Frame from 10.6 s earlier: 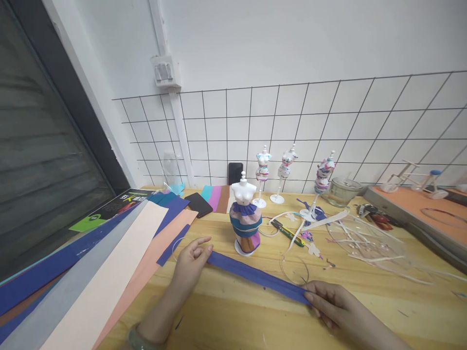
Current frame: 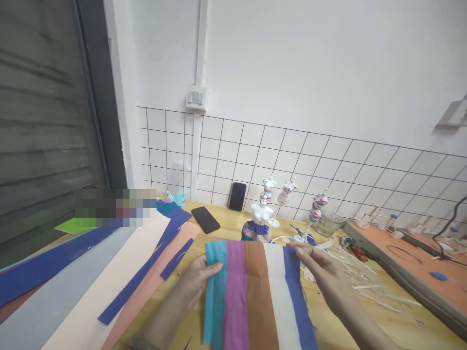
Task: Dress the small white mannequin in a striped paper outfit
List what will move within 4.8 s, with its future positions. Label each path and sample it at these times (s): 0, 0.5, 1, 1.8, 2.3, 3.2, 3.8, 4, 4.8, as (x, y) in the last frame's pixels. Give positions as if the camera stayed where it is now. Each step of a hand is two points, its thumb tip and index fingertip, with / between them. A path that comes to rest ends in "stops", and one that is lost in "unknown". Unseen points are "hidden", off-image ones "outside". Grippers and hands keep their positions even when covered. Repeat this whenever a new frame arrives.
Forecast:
multicolor striped paper sheet: (257, 294) (232, 317) (226, 309) (227, 305) (230, 308) (230, 311) (237, 313) (238, 313) (236, 316)
white mannequin in full striped skirt: (258, 229) (256, 234) (245, 215) stops
left hand: (228, 262)/(230, 260) (220, 276)/(224, 273) (209, 263)/(216, 249) (208, 259)/(213, 244) (213, 259)/(217, 244) (216, 262)/(217, 241) (246, 324)/(240, 273) (248, 325)/(240, 273) (230, 293)/(225, 264)
right hand: (295, 250)/(300, 266) (252, 222)/(252, 221) (242, 205)/(243, 204) (269, 219)/(272, 212) (258, 300)/(255, 276) (269, 323)/(260, 296) (279, 307)/(271, 283) (276, 324)/(268, 284) (280, 336)/(268, 285)

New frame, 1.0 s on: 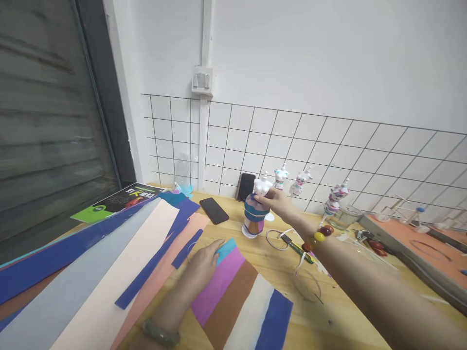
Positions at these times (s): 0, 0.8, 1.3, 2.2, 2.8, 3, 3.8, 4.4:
multicolor striped paper sheet: (238, 299) (238, 295) (242, 299) (242, 302) (249, 304) (250, 303) (248, 306) (251, 304)
left hand: (219, 253)/(227, 240) (218, 250)/(223, 235) (223, 250)/(227, 235) (227, 253)/(227, 233) (259, 315)/(251, 264) (262, 316)/(251, 265) (242, 284)/(235, 255) (237, 280)/(236, 255)
right hand: (254, 196)/(254, 195) (283, 211)/(284, 204) (271, 292)/(266, 268) (282, 315)/(272, 288) (292, 299)/(282, 275) (290, 316)/(280, 276) (293, 327)/(280, 277) (296, 316)/(283, 274)

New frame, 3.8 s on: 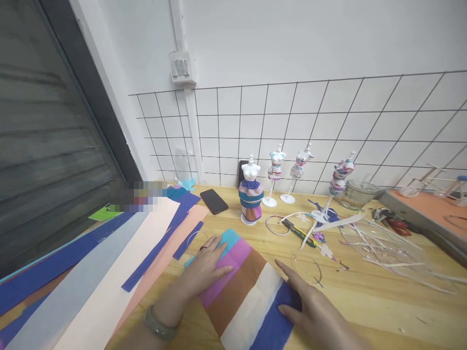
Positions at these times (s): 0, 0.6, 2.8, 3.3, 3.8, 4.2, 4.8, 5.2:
multicolor striped paper sheet: (241, 290) (244, 288) (237, 300) stops
left hand: (234, 269)/(230, 243) (230, 266)/(230, 243) (211, 244)/(215, 237) (212, 243)/(218, 239) (212, 242)/(218, 241) (212, 243)/(217, 241) (253, 296)/(243, 260) (261, 303)/(244, 260)
right hand: (286, 309)/(276, 262) (288, 299)/(279, 259) (268, 308)/(281, 326) (269, 307)/(283, 327) (269, 308)/(284, 328) (270, 308)/(285, 328) (273, 321)/(276, 331) (303, 336)/outside

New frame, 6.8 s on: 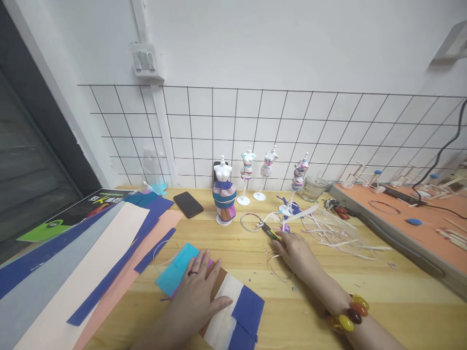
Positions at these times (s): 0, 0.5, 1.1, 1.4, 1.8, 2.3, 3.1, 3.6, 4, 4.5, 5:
yellow and black thread snips: (273, 234) (282, 238) (284, 241) (280, 242) (263, 256) (244, 275) (249, 281) (240, 286) (254, 261) (247, 274) (245, 277)
thin roll of white tape: (252, 222) (254, 228) (258, 233) (254, 233) (247, 243) (234, 262) (214, 263) (209, 258) (209, 254) (214, 258) (219, 261)
white tape backing strip: (282, 222) (284, 221) (285, 224) (281, 223) (275, 235) (237, 258) (213, 255) (224, 247) (225, 235) (229, 234) (231, 238)
right hand: (276, 240)/(274, 236) (285, 245)/(288, 255) (290, 242)/(292, 253) (285, 244)/(288, 255) (269, 254)/(278, 268) (253, 273)/(262, 286) (257, 281)/(256, 293) (256, 299)/(251, 309) (266, 269)/(261, 273) (247, 279)/(250, 286) (249, 286)/(252, 290)

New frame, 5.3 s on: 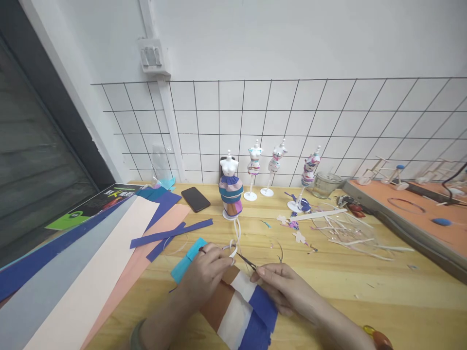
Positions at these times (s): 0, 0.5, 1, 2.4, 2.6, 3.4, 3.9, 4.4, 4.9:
yellow and black thread snips: (252, 265) (249, 272) (252, 264) (413, 215) (357, 218) (264, 249) (278, 237) (264, 257) (259, 273)
thin roll of white tape: (226, 255) (229, 260) (228, 258) (232, 260) (230, 257) (240, 260) (265, 240) stops
white tape backing strip: (237, 231) (238, 239) (236, 234) (321, 231) (321, 231) hidden hidden hidden hidden
left hand: (228, 261)/(235, 267) (233, 272)/(238, 273) (234, 270)/(239, 270) (232, 270)/(242, 270) (230, 267)/(241, 267) (246, 287)/(255, 282) (236, 276)/(243, 270) (230, 286)/(233, 263) (232, 287)/(233, 265)
right hand: (256, 267)/(254, 285) (253, 273)/(251, 290) (254, 269)/(259, 287) (376, 215)/(372, 209) (353, 226)/(347, 224) (252, 259)/(248, 263) (273, 242)/(270, 243) (259, 262)/(264, 274) (256, 291)/(261, 287)

